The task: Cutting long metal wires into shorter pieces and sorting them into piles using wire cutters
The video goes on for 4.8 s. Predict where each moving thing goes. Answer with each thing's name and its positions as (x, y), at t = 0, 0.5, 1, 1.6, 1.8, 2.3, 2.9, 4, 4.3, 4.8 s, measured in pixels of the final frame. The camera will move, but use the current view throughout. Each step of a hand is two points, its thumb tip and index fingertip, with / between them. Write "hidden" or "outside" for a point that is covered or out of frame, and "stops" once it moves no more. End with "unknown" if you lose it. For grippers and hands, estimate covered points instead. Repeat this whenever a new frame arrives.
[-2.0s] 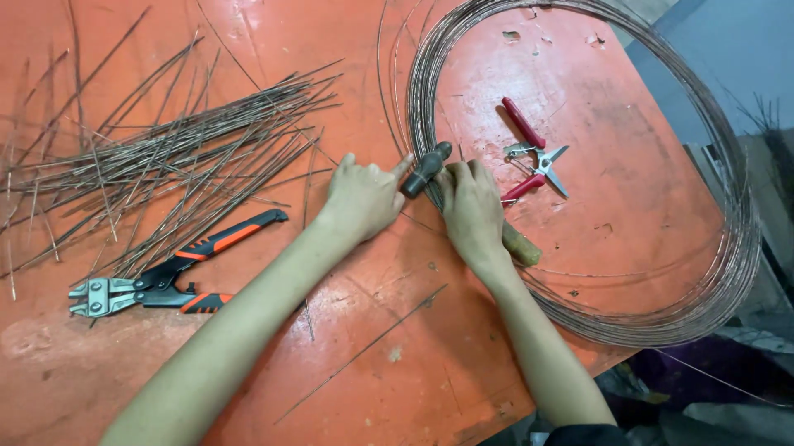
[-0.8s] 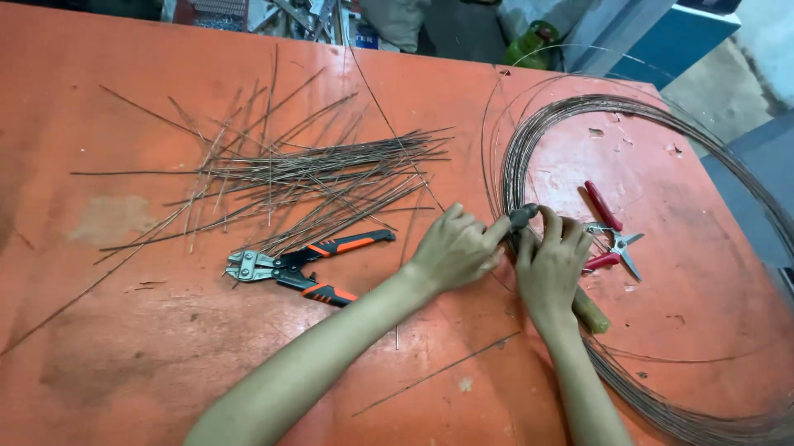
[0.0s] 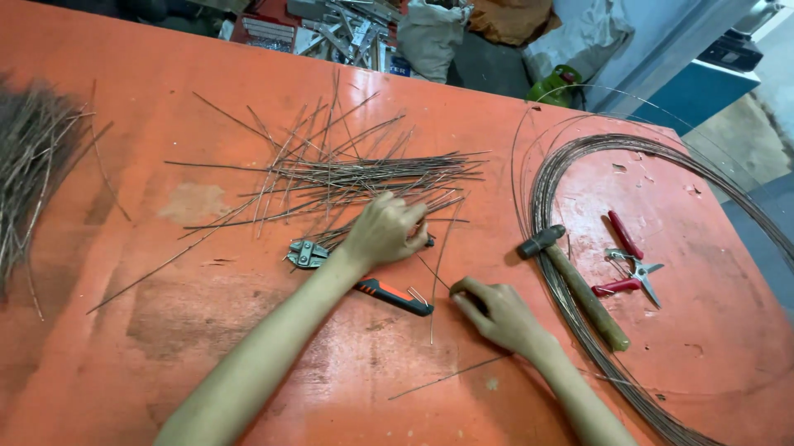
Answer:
long strand of metal wire: (416, 254) (359, 241) (285, 233) (215, 232) (196, 231) (168, 223) (100, 219) (43, 236) (30, 234) (36, 240)
left hand: (430, 224)/(418, 223) (364, 195)/(358, 193) (294, 202)/(286, 202) (223, 218)/(194, 168) (210, 242)/(181, 204) (202, 247)/(186, 222) (132, 253)/(116, 218) (67, 285)/(66, 250) stops
right hand: (456, 299)/(453, 294) (408, 308)/(405, 301) (329, 277)/(332, 272) (251, 273)/(249, 267) (245, 287)/(249, 279) (218, 300)/(219, 278) (179, 323)/(192, 301) (182, 345)/(188, 315) (181, 330)/(188, 316) (181, 324)/(189, 319)

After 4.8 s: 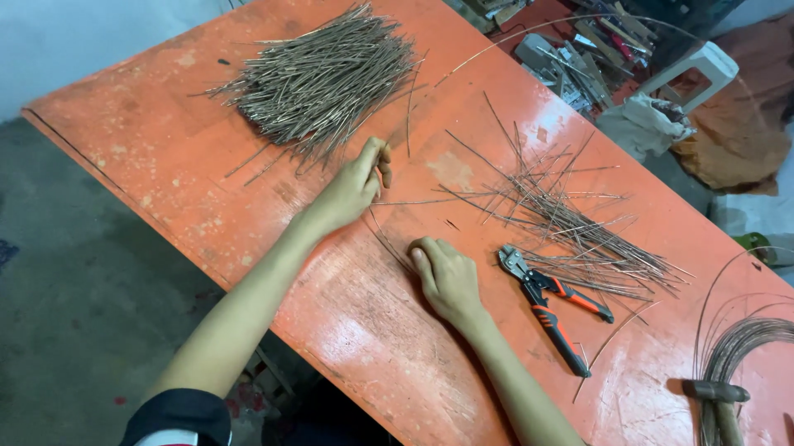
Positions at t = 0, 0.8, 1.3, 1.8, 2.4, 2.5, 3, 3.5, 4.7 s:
long strand of metal wire: (382, 142) (381, 137) (340, 166) (357, 180) (355, 185) (356, 191) (368, 199) (432, 200) (413, 185)
left hand: (373, 177)/(389, 159) (376, 166)/(383, 145) (334, 188)/(345, 175) (346, 199)/(363, 192) (344, 198)/(357, 201) (353, 203)/(363, 208) (350, 215)/(369, 212) (411, 207)/(420, 205) (376, 197)/(374, 194)
right hand: (416, 252)/(413, 251) (375, 255)/(377, 243) (399, 234)/(400, 214) (403, 235)/(410, 202) (402, 232)/(404, 201) (407, 227)/(407, 199) (475, 192)/(483, 148) (452, 200)/(455, 198) (514, 200)/(505, 199)

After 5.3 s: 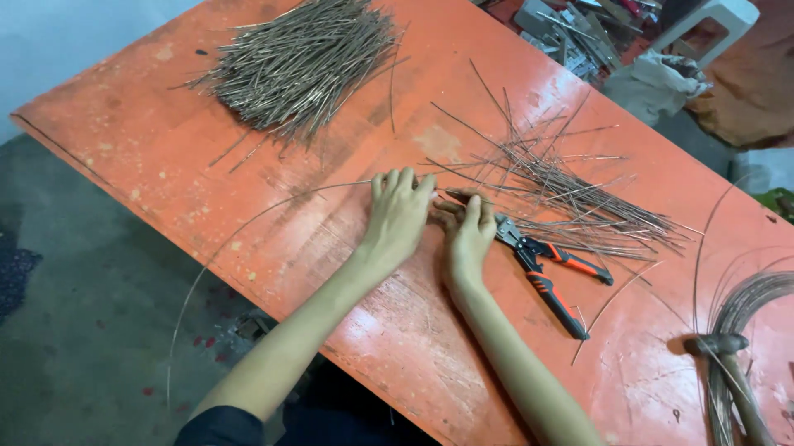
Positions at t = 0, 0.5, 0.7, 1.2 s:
long strand of metal wire: (439, 190) (477, 195) (499, 217) (518, 213)
left hand: (433, 198)/(430, 189) (451, 204)/(449, 183) (496, 225)/(492, 211) (505, 207)/(498, 200)
right hand: (475, 197)/(462, 193) (558, 229)/(545, 228) (539, 233)/(523, 231) (585, 259)/(573, 253)

